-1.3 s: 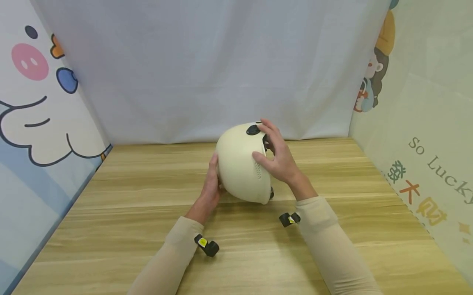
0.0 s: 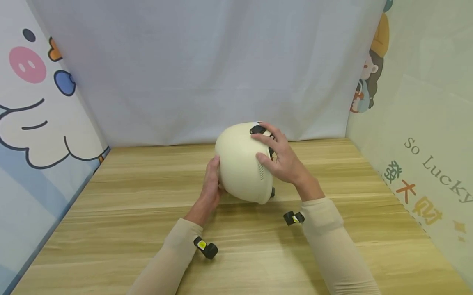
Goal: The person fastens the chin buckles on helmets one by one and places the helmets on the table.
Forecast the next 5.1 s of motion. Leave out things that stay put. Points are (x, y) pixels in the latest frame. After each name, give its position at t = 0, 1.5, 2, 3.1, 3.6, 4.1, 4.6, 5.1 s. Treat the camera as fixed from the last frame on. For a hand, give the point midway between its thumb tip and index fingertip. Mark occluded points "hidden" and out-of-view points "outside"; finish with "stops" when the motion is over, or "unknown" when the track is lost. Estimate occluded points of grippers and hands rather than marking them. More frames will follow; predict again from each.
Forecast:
right hand: (250, 146) (256, 140) (260, 140) (261, 143) (257, 145) (254, 147) (252, 149) (255, 144)

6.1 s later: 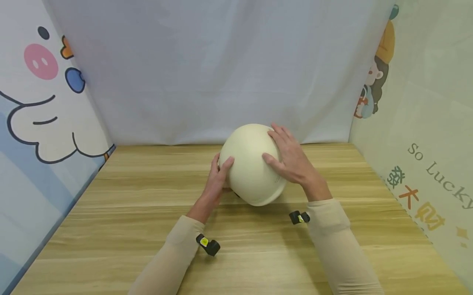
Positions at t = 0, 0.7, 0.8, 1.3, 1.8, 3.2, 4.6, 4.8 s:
cream helmet: (253, 164) (256, 165) (256, 165) (258, 166) (257, 167) (259, 170) stops
left hand: (225, 154) (228, 157) (228, 157) (230, 157) (229, 159) stops
right hand: (262, 143) (260, 144) (260, 144) (262, 145) (261, 145) (272, 145) (273, 152) (273, 152)

